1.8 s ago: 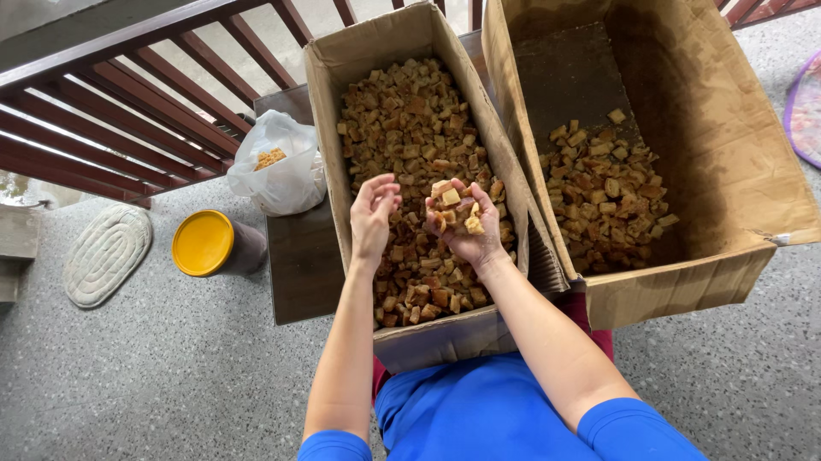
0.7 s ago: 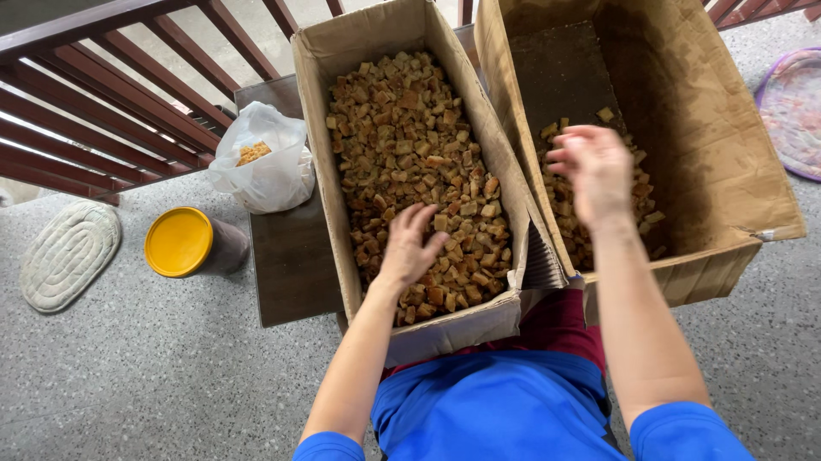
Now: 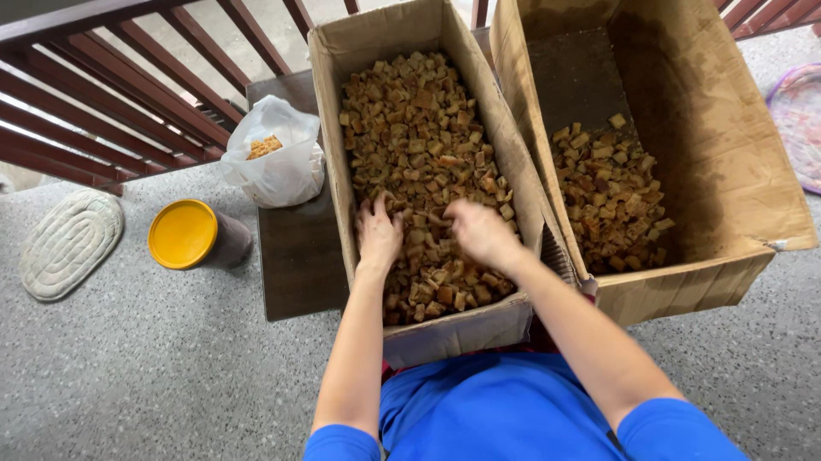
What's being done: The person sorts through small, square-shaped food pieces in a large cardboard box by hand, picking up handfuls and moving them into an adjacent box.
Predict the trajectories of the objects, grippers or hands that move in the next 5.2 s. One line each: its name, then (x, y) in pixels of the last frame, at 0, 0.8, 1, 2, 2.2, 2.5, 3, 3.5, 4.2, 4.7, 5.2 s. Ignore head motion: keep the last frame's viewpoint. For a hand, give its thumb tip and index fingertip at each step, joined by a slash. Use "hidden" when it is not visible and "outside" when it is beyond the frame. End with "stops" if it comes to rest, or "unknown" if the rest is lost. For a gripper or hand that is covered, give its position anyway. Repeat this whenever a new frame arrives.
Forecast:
handful of golden-brown food cubes: hidden hidden hidden hidden (420, 232) (428, 228) (436, 206) (463, 199) (489, 199) (476, 200) (455, 211)
left hand: (400, 215)/(381, 192) (409, 199)/(398, 187) (414, 219)/(390, 210) (421, 219)/(401, 214) (403, 205)/(400, 210) (407, 210)/(409, 203) (417, 208)/(415, 185) (419, 204)/(419, 191) (451, 218)/(438, 194) (389, 200)/(418, 205) (446, 189)/(457, 183)
right hand: (458, 221)/(451, 216) (486, 226)/(471, 191) (507, 253)/(476, 212) (471, 265)/(454, 216) (432, 257)/(428, 203) (452, 218)/(436, 190) (494, 177)/(454, 175) (486, 177)/(451, 175) (515, 177)/(492, 174) (503, 172)/(471, 170) (486, 175)/(444, 176)

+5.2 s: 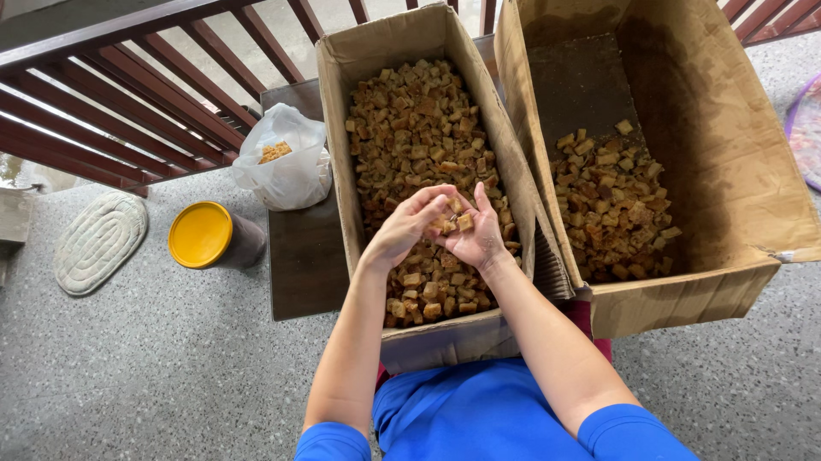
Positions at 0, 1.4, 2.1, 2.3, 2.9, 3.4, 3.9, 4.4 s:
left hand: (441, 198)/(454, 192) (418, 222)/(417, 221) (424, 203)/(419, 201) (432, 275)/(406, 253) (427, 292)/(420, 267) (391, 220)/(411, 216) (444, 211)/(449, 195) (445, 226)/(456, 195)
right hand: (483, 183)/(442, 184) (491, 189)/(464, 178) (489, 187)/(462, 177) (490, 188)/(463, 174) (488, 194)/(462, 182) (486, 189)/(455, 178) (477, 191)/(442, 185) (480, 189)/(447, 187)

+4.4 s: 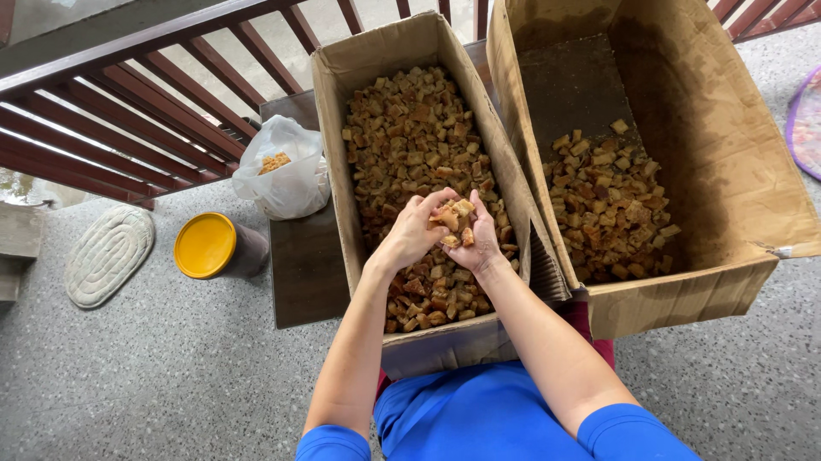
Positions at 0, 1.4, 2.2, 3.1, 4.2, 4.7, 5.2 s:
handful of golden-brown food cubes: (455, 220) (471, 212) (467, 215) (460, 219) (462, 218) (450, 227) (455, 221)
left hand: (442, 230)/(452, 199) (441, 258)/(409, 226) (399, 227)/(410, 223) (450, 204)/(456, 194) (386, 205)/(396, 191) (436, 186)/(446, 180) (374, 184)/(400, 185)
right hand: (477, 192)/(445, 191) (493, 191)/(475, 183) (489, 189)/(468, 181) (475, 192)/(447, 188) (482, 192)/(458, 183) (463, 195)/(433, 200) (471, 194)/(446, 191)

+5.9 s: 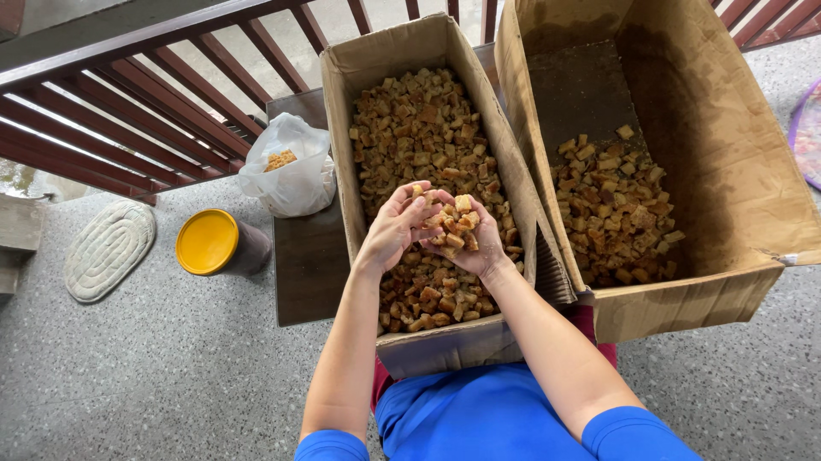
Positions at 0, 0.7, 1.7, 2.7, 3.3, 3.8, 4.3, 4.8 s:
handful of golden-brown food cubes: (453, 224) (455, 221) (601, 168) hidden hidden hidden hidden hidden
left hand: (421, 196)/(430, 184) (414, 198)/(417, 182) (392, 210)/(393, 207) (435, 252)/(413, 232) (378, 211)/(404, 212) (409, 212)/(417, 209) (400, 206)/(420, 212) (377, 209)/(420, 214)
right hand: (470, 196)/(438, 193) (472, 196)/(446, 193) (642, 128)/(621, 137) (440, 251)/(442, 227) (477, 185)/(456, 185) (485, 190)/(455, 188) (471, 193)/(446, 190) (478, 197)/(468, 203)

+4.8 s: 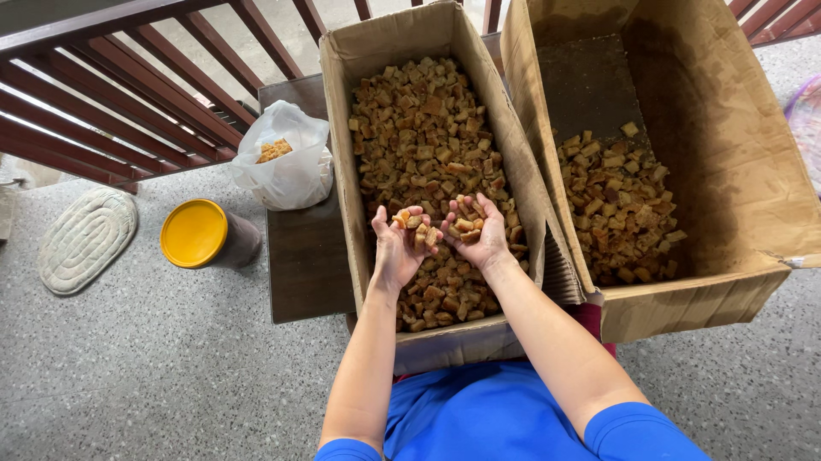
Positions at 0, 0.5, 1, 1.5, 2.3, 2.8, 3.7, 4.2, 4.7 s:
handful of golden-brown food cubes: (466, 220) (454, 224) (459, 219) (439, 227) (455, 223) stops
left hand: (377, 206)/(421, 211) (433, 219)/(436, 205) (410, 220)/(405, 198) (423, 217)/(419, 199) (430, 217)/(422, 206) (391, 207)/(398, 199) (427, 210)/(432, 202) (388, 198)/(412, 191) (437, 205)/(432, 180)
right hand: (480, 194)/(469, 200) (465, 199)/(444, 195) (482, 193)/(454, 188) (454, 201)/(431, 207) (480, 194)/(447, 188) (480, 193)/(446, 189) (473, 196)/(444, 188) (480, 192)/(450, 185) (471, 196)/(440, 190)

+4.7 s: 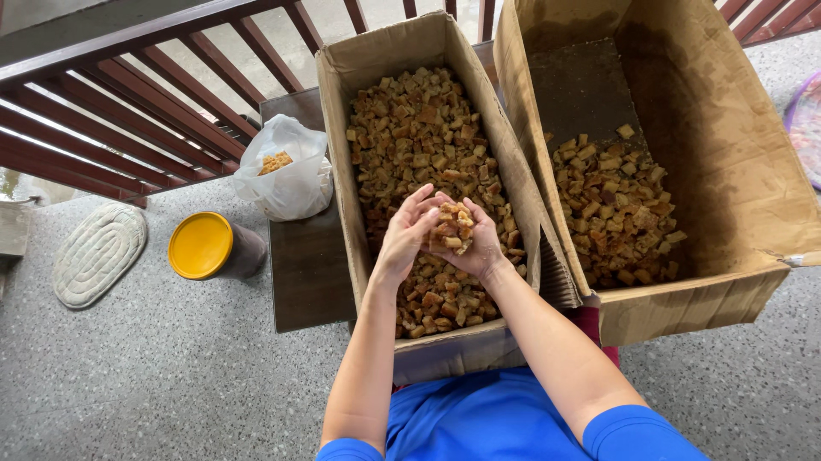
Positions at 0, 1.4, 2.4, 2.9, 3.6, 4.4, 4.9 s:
handful of golden-brown food cubes: (452, 227) (493, 206) (466, 214) (452, 223) (453, 223) stops
left hand: (433, 210)/(429, 186) (429, 216)/(427, 202) (396, 223)/(402, 210) (408, 181)/(418, 172) (446, 207)/(451, 187) (442, 214)/(446, 182) (440, 221)/(439, 212)
right hand: (467, 201)/(436, 196) (517, 193)/(503, 177) (489, 190)/(466, 178) (473, 195)/(445, 189) stops

